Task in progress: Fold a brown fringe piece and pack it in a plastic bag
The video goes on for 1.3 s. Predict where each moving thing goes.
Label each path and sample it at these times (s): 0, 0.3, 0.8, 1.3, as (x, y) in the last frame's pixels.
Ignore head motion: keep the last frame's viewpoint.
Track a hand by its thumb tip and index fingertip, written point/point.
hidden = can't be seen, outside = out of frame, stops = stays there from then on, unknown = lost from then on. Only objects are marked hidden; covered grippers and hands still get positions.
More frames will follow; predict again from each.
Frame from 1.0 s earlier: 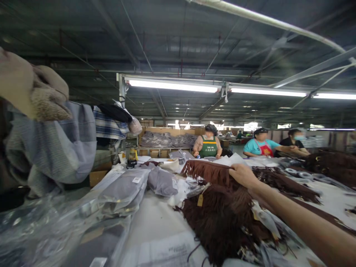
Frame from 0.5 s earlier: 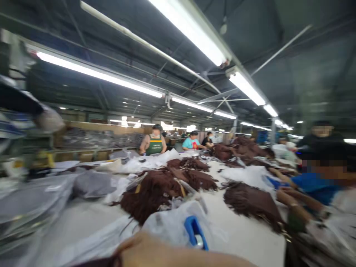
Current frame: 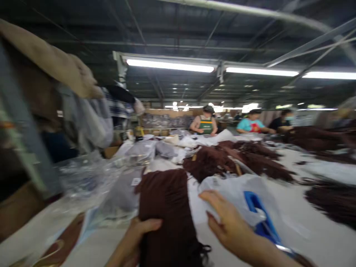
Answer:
brown fringed suede piece: (166, 217) (187, 258) outside (180, 215)
left hand: (181, 224)/(167, 226) (184, 256)/(188, 235) outside (133, 201)/(138, 203)
right hand: (202, 213)/(191, 202) (188, 212)/(168, 184) (201, 250)/(210, 245) (215, 201)/(209, 206)

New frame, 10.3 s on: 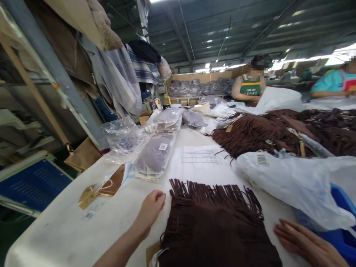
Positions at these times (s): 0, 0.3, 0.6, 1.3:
brown fringed suede piece: (214, 230) (216, 220) (215, 202) (220, 209)
left hand: (171, 193)/(169, 199) (181, 195)/(185, 202) (190, 186)/(198, 193) (205, 207)/(223, 201)
right hand: (284, 227)/(278, 222) (255, 207)/(246, 214) (241, 196)/(233, 200) (236, 215)/(220, 202)

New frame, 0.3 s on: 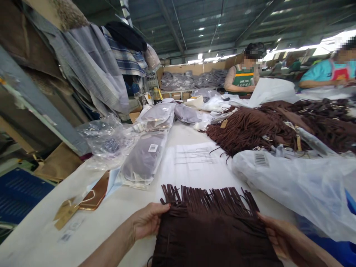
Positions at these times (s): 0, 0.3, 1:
brown fringed suede piece: (211, 234) (210, 212) (216, 221)
left hand: (172, 208)/(177, 212) (182, 195)/(192, 201) (199, 220)/(219, 211)
right hand: (253, 213)/(244, 220) (238, 201)/(230, 206) (234, 227)/(216, 211)

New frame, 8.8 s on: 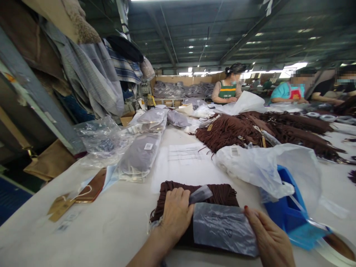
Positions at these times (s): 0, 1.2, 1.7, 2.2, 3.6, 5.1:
brown fringed suede piece: (196, 215) (196, 215) (196, 215) (198, 203) (188, 181) (188, 181)
small translucent plastic sleeve: (222, 227) (198, 204) (206, 209) (198, 208) hidden hidden
left hand: (190, 202)/(190, 197) (198, 215)/(206, 200) (196, 218)/(206, 200) (182, 180)/(184, 177) (177, 171)/(184, 166) (172, 173)/(177, 173)
right hand: (243, 212)/(238, 213) (211, 219)/(205, 198) unknown

